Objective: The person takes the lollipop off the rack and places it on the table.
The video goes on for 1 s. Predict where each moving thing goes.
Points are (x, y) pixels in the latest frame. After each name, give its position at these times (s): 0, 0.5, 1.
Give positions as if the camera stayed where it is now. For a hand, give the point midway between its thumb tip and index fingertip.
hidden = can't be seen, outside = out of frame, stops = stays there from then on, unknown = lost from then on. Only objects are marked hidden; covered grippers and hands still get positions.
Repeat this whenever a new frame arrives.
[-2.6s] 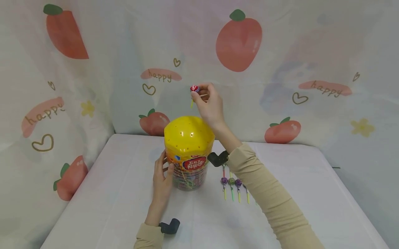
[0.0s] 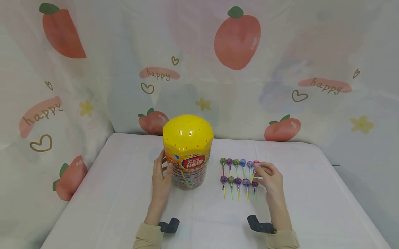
red and purple lollipop with yellow stick: (256, 167) (264, 177) (264, 183)
right hand: (262, 163) (271, 173) (272, 180)

